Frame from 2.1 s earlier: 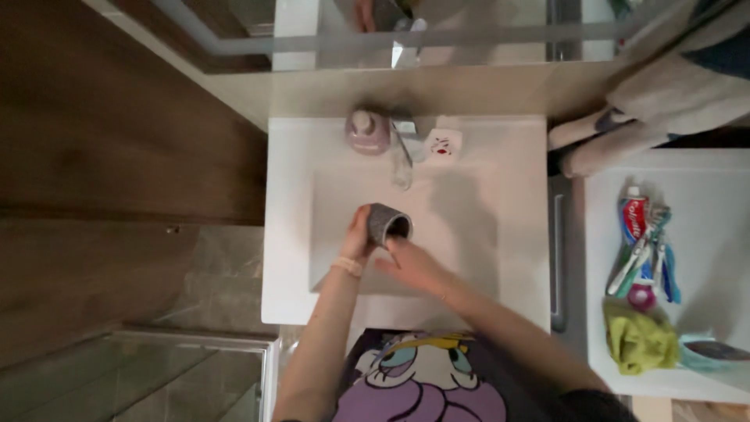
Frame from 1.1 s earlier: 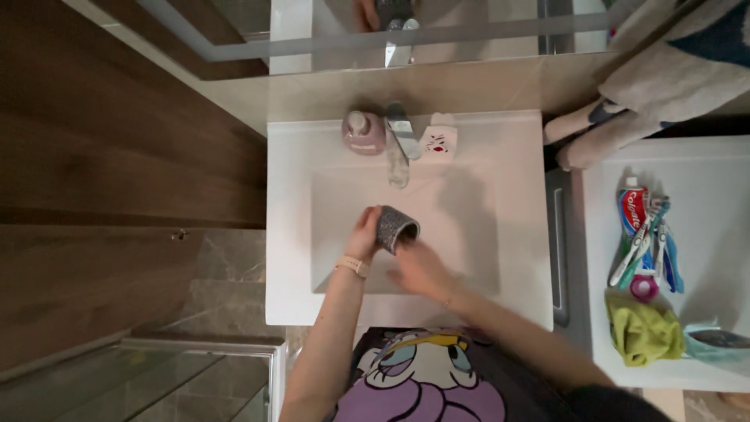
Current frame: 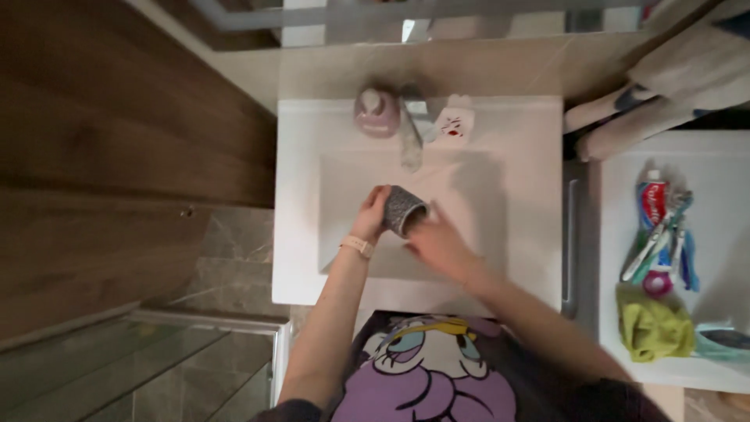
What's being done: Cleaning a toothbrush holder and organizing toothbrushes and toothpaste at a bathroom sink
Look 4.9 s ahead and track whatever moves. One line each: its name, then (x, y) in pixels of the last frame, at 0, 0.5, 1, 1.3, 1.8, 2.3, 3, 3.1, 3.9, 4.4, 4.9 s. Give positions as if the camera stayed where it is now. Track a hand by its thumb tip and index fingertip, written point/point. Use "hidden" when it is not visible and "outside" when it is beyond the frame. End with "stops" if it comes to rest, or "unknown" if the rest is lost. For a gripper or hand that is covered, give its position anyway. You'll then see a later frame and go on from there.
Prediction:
gray textured toothbrush holder cup: (404, 211) (406, 208) (400, 209) (397, 214) (398, 218) (396, 217) (351, 212) (348, 214) (365, 196) (398, 188) (385, 185)
left hand: (387, 182)/(381, 185) (384, 184)/(380, 188) (385, 192)/(381, 193) (375, 193)/(382, 193) (381, 194)/(388, 197) (376, 195)/(383, 201) (341, 196)/(336, 190) (339, 195)/(332, 190) (341, 176)/(354, 180) (381, 167)/(394, 171) (368, 166)/(369, 169)
right hand: (403, 244)/(407, 237) (389, 242)/(395, 237) (415, 192)/(392, 206) (388, 254)/(400, 237) (387, 246)/(400, 234) (396, 212)/(392, 221) (455, 209)/(444, 207) (452, 211)/(442, 209) (409, 213)/(404, 197) (394, 182)/(391, 180) (381, 195)/(388, 194)

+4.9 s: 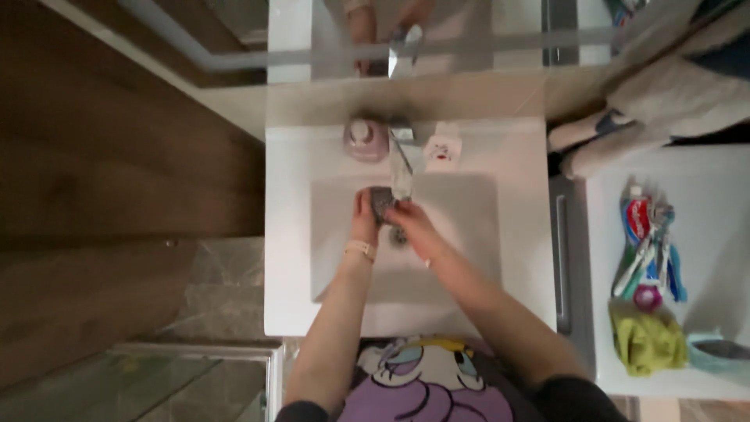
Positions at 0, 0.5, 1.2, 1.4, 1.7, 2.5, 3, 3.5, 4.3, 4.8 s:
gray textured toothbrush holder cup: (383, 204) (394, 208) (390, 206) (400, 210) (386, 202) (400, 212) (395, 210) (400, 198) (388, 203) (381, 204)
left hand: (366, 186)/(366, 188) (372, 185)/(379, 188) (384, 193)/(382, 188) (409, 213)/(383, 188) (370, 177)/(375, 187) (398, 208)/(384, 189) (356, 199)/(371, 211) (410, 198)/(386, 174) (374, 187)/(384, 184) (380, 199)/(372, 182)
right hand: (379, 215)/(386, 214) (380, 232)/(392, 208) (391, 200)/(401, 213) (408, 184)/(405, 202) (387, 199)/(391, 212) (405, 196)/(407, 197) (401, 225)/(402, 219) (415, 178)/(402, 192) (379, 195)/(391, 196) (380, 197)/(381, 205)

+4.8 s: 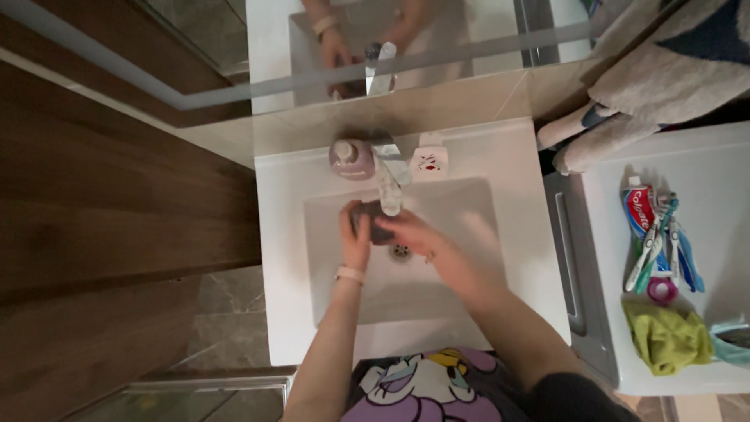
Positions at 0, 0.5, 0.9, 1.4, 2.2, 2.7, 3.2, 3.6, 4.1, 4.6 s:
gray textured toothbrush holder cup: (373, 222) (382, 226) (377, 222) (398, 213) (384, 218) (383, 214) (392, 214) (375, 232) (397, 212) (391, 211)
left hand: (370, 217)/(361, 201) (369, 205)/(385, 209) (395, 237)/(358, 196) (401, 214)/(379, 191) (340, 251)/(340, 240) (337, 257)/(338, 247) (334, 258)/(338, 251) (318, 258)/(322, 251) (315, 256)/(321, 250) (386, 241)/(384, 224)
right hand: (370, 215)/(373, 223) (377, 222)/(393, 232) (386, 195)/(384, 202) (387, 235)/(399, 188) (396, 196)/(385, 200) (400, 189)/(379, 205) (416, 195)/(392, 202) (385, 219)/(387, 225) (412, 196)/(398, 211) (400, 202)/(386, 204)

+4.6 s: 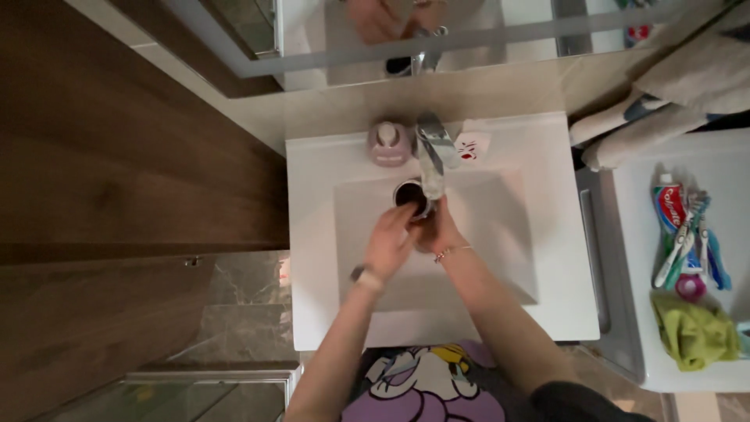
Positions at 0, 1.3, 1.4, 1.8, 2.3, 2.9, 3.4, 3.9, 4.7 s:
gray textured toothbrush holder cup: (415, 200) (412, 209) (424, 204) (421, 209) (408, 207) (368, 228) (376, 228) (392, 239) (527, 244)
left hand: (414, 227)/(413, 211) (421, 226)/(409, 184) (419, 217)/(414, 185) (414, 204)/(412, 191) (419, 229)/(404, 188) (362, 250)/(375, 213) (372, 225)/(386, 217) (410, 246)/(374, 229) (538, 268)/(509, 223)
right hand: (425, 191)/(410, 194) (397, 207)/(407, 201) (392, 202)/(406, 204) (394, 212)/(406, 210) (417, 225)/(416, 212) (463, 243)/(457, 233) (458, 246)/(455, 227) (450, 260)/(453, 228) (731, 276)/outside

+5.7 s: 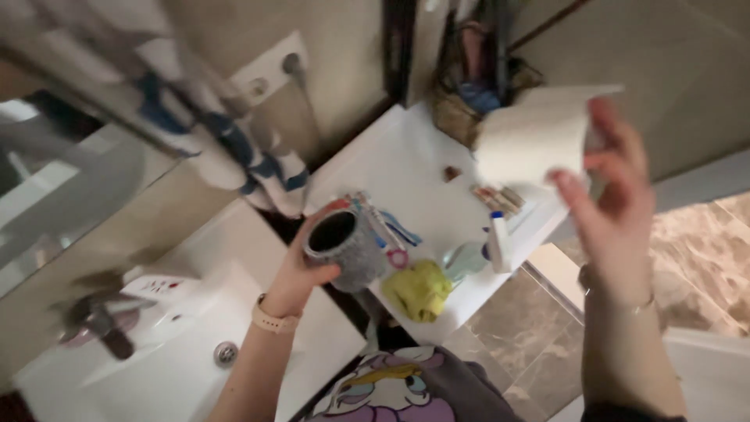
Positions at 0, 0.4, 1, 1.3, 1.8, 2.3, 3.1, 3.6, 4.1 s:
gray textured toothbrush holder cup: (346, 247) (283, 325) (236, 376) (271, 350) (309, 335) (281, 337) (259, 273) (260, 266) (312, 324)
nearly used-up toilet paper roll: (533, 145) (316, 249) (280, 288) (303, 305) (336, 305) (300, 293) (209, 266) (224, 238) (224, 238)
piece of white toilet paper: hidden hidden (261, 332) (317, 272) (371, 232) (359, 170) (340, 265) (353, 268) (314, 250)
left hand: (343, 270)/(329, 203) (257, 372)/(292, 274) (233, 364)/(260, 298) (256, 374)/(282, 297) (300, 352)/(316, 294) (270, 352)/(276, 301) (280, 289)/(241, 257) (278, 272)/(238, 250) (307, 348)/(299, 285)
right hand: (552, 169)/(568, 168) (339, 273)/(361, 254) (336, 349)/(329, 350) (342, 266)/(339, 257) (380, 218)/(397, 222) (367, 169)/(373, 159) (349, 267)/(373, 268) (361, 270)/(383, 271) (336, 245)/(340, 237)

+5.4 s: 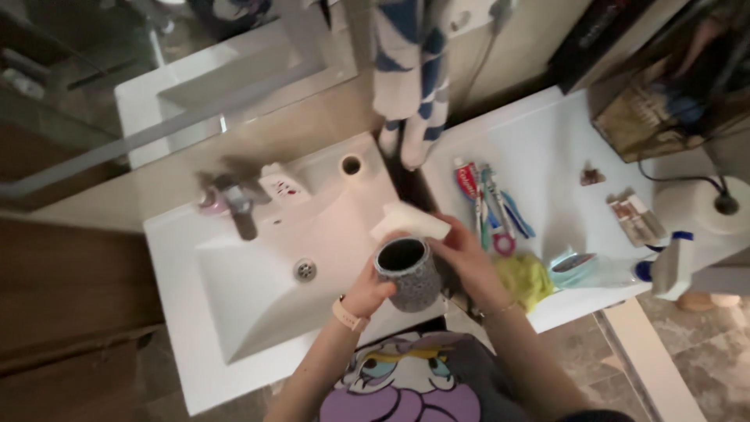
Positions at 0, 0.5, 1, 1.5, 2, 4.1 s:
gray textured toothbrush holder cup: (408, 272) (439, 213) (492, 178) (580, 113) (551, 124) (568, 136)
piece of white toilet paper: (410, 223) (537, 148) (552, 132) (552, 132) hidden hidden
left hand: (403, 287)/(397, 227) (435, 243)/(417, 196) (484, 208)/(468, 158) (431, 224)/(412, 181) (408, 232)/(400, 200) (389, 282)/(390, 267)
right hand: (419, 234)/(428, 209) (552, 151)/(562, 159) (507, 196)/(479, 184) (551, 131)/(584, 110) (526, 143)/(553, 114) unknown

